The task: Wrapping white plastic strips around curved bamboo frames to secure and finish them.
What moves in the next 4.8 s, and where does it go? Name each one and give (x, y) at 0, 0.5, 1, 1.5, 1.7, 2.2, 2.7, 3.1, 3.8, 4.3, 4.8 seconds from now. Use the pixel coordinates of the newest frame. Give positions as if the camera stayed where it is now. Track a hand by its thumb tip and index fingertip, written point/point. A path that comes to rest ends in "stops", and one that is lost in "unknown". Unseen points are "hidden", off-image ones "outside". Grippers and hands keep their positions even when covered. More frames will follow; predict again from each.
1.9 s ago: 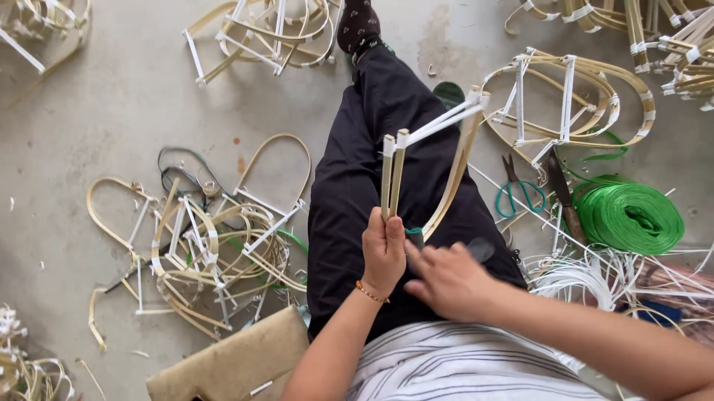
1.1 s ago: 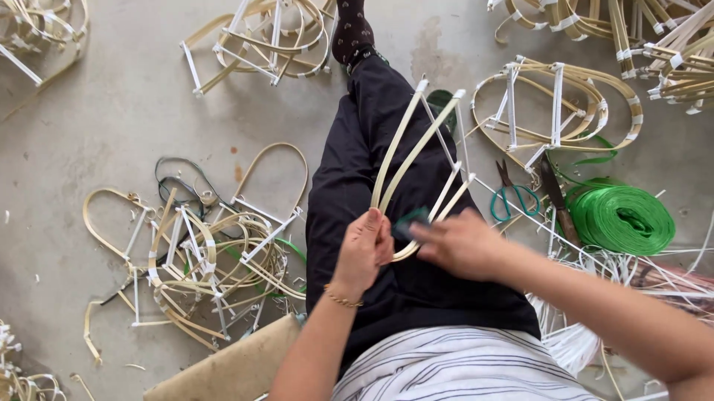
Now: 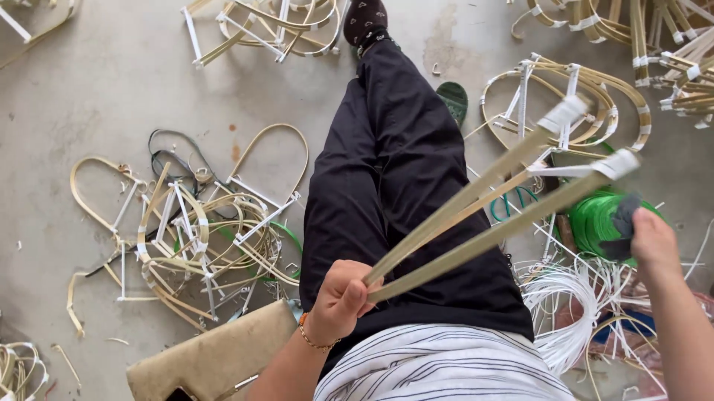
pair of U-shaped bamboo frames with white crossbars: (491, 206) (506, 209) (422, 212) (455, 247) (499, 253) (485, 242) (467, 223) (417, 195) (448, 192) (443, 201) (451, 267)
gray cloth glove with green cuff: (625, 226) (455, 219) (455, 203) (468, 214) (465, 202) (456, 197) (474, 190) (467, 172) (479, 163) (430, 238) (425, 219)
left hand: (355, 282)/(356, 308) (360, 299)/(367, 318) (429, 268)/(435, 259) (422, 264)/(431, 258) (411, 258)/(419, 256) (416, 256)/(420, 259) (415, 252)/(423, 250) (424, 268)/(429, 269) (423, 266)/(428, 268) (422, 252)/(425, 255) (414, 251)/(419, 248)
right hand: (632, 206)/(618, 205) (472, 234)/(467, 206) (458, 214)/(456, 210) (453, 215)/(453, 210) (467, 202)/(467, 210) (462, 206)/(461, 206) (477, 190)/(474, 187) (453, 177)/(459, 169) (459, 178)/(457, 178) (426, 224)/(428, 213) (422, 213)/(433, 195)

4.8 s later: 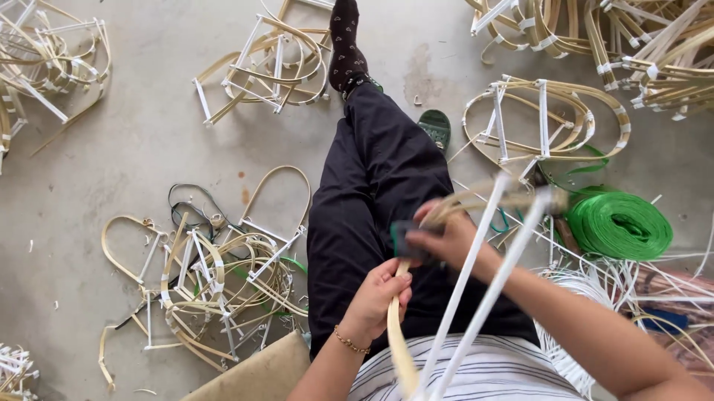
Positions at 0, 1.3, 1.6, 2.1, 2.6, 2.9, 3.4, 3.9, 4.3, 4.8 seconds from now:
pair of U-shaped bamboo frames with white crossbars: (446, 284) (383, 237) (384, 229) (390, 240) (389, 239) (390, 241) (394, 239) (394, 240) (393, 239) (389, 235)
gray cloth glove with green cuff: (413, 241) (610, 241) stops
left hand: (408, 272)/(413, 268) (337, 189)/(342, 173) (342, 202)/(324, 185) (352, 274)/(342, 265) (352, 278)/(342, 262) (355, 279)/(346, 265) (355, 278)/(345, 262) (354, 279)/(344, 264) (353, 277)/(343, 263) (352, 275)/(340, 259)
right hand: (412, 234)/(420, 215) (434, 253)/(432, 225) (437, 241)/(436, 214) (441, 243)/(438, 223) (440, 242)/(437, 228) (438, 243)/(431, 219) (441, 238)/(432, 219) (441, 238)/(433, 216) (440, 236)/(434, 214) (435, 235)/(430, 213)

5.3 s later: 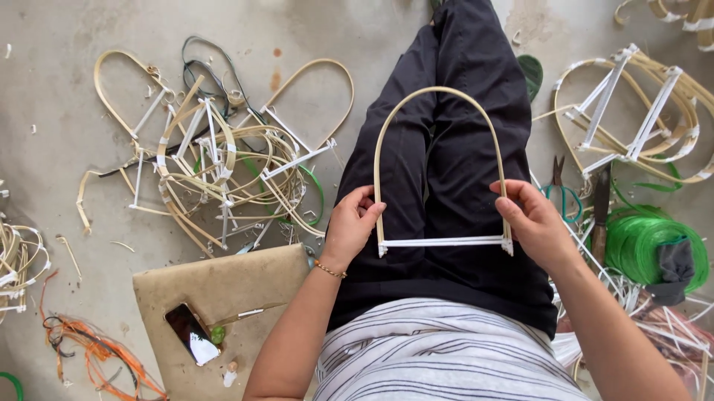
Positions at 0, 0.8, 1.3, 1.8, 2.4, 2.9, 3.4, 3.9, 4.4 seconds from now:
pair of U-shaped bamboo frames with white crossbars: (442, 170) (560, 167) (494, 110) (442, 135) (441, 139) (440, 108) (445, 47) stops
left hand: (381, 204)/(376, 188) (425, 217)/(429, 192) (388, 145)/(390, 116) (367, 156)/(362, 137) (366, 153)/(361, 131) (362, 144)/(356, 127) (357, 101)/(365, 102) (355, 97)/(370, 98) (351, 97)/(367, 97)
right hand: (499, 200)/(492, 190) (642, 245)/(635, 211) (546, 165)/(545, 140) (495, 162)/(494, 146) (493, 160)/(503, 139) (499, 146)/(501, 125) (524, 100)/(507, 93) (528, 91)/(509, 91) (535, 81)/(513, 94)

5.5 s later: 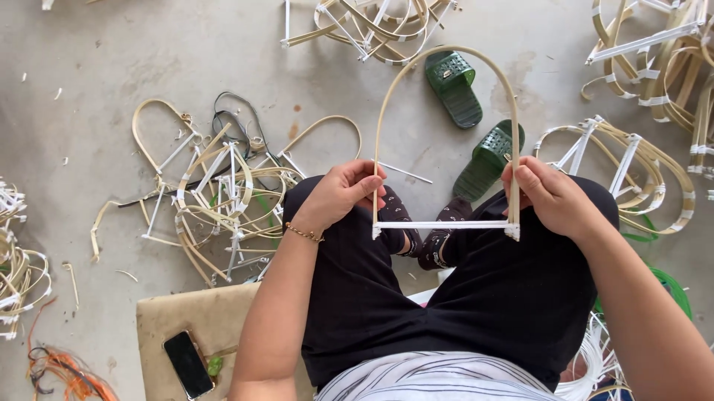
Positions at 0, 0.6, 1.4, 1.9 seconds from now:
pair of U-shaped bamboo frames with white crossbars: (446, 143) (445, 200) (440, 220) (439, 225)
left hand: (380, 178)/(385, 180) (380, 228)/(379, 216) (383, 235)/(390, 204) (417, 241)/(404, 197)
right hand: (519, 168)/(504, 181) (502, 232)/(498, 218) (485, 224)/(514, 214) (484, 223)/(501, 224)

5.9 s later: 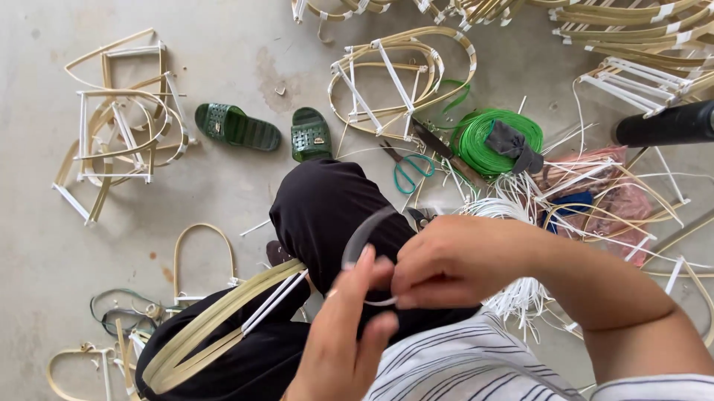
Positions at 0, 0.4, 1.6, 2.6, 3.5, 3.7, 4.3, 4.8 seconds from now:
pair of U-shaped bamboo frames with white crossbars: (223, 329) (223, 329) (223, 329) (223, 329) (223, 329) (223, 329) (223, 329) (240, 328)
teal-handled scissors: (407, 167) (407, 167) (409, 188) (406, 342) (429, 213) (442, 215) hidden hidden
white plastic strip: (363, 245) (342, 264) (378, 280) (307, 243) (306, 245) (346, 251) (209, 296) (305, 112)
left hand: (393, 313)/(371, 259) (290, 384)/(296, 391) (339, 342)/(359, 344) (338, 288)/(344, 288) (333, 293)/(346, 298) (343, 309)/(351, 307) outside (165, 354)/(196, 341)
right hand: (409, 300)/(404, 295) (401, 151)/(398, 148) (421, 208)/(420, 190) (404, 337)/(390, 286) (432, 221)/(436, 197) (452, 211)/(455, 182) (411, 115)/(419, 117) (451, 44)/(446, 56)

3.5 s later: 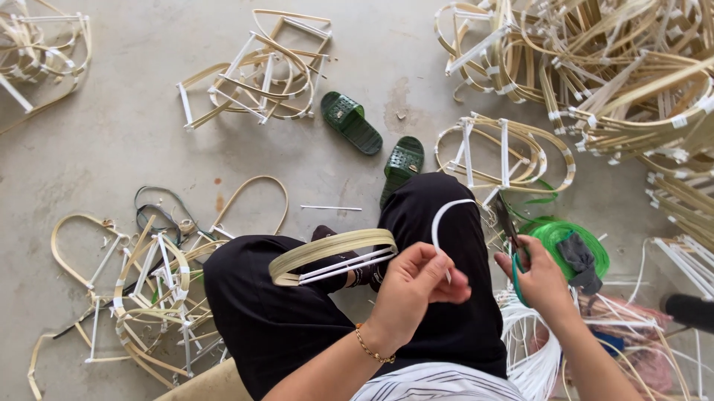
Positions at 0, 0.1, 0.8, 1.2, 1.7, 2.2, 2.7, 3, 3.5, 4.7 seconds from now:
pair of U-shaped bamboo frames with white crossbars: (332, 256) (332, 256) (332, 256) (349, 251) (350, 248) (344, 243) (339, 249) (340, 251) (352, 259) (349, 274)
white plastic strip: (442, 214) (474, 232) (342, 214) (440, 138) (403, 165) (360, 153) (426, 291) (409, 302) (337, 168) (377, 287)
left hand: (443, 259)/(450, 269) (446, 275)/(450, 279) (96, 290)/(115, 285) (316, 227)/(327, 236) (331, 236)/(331, 255) (326, 262)/(325, 234) (327, 262)/(320, 245) (328, 266)/(323, 240) (336, 274)/(332, 255) (339, 296)/(340, 271)
right hand: (503, 269)/(512, 253) (514, 275)/(526, 254) (536, 176)/(535, 183) (590, 143)/(583, 149) (355, 207)/(350, 208) (337, 207)/(334, 214) (358, 282)/(360, 272) (348, 270)/(347, 269) (338, 218)/(353, 219) (351, 267)/(355, 265)

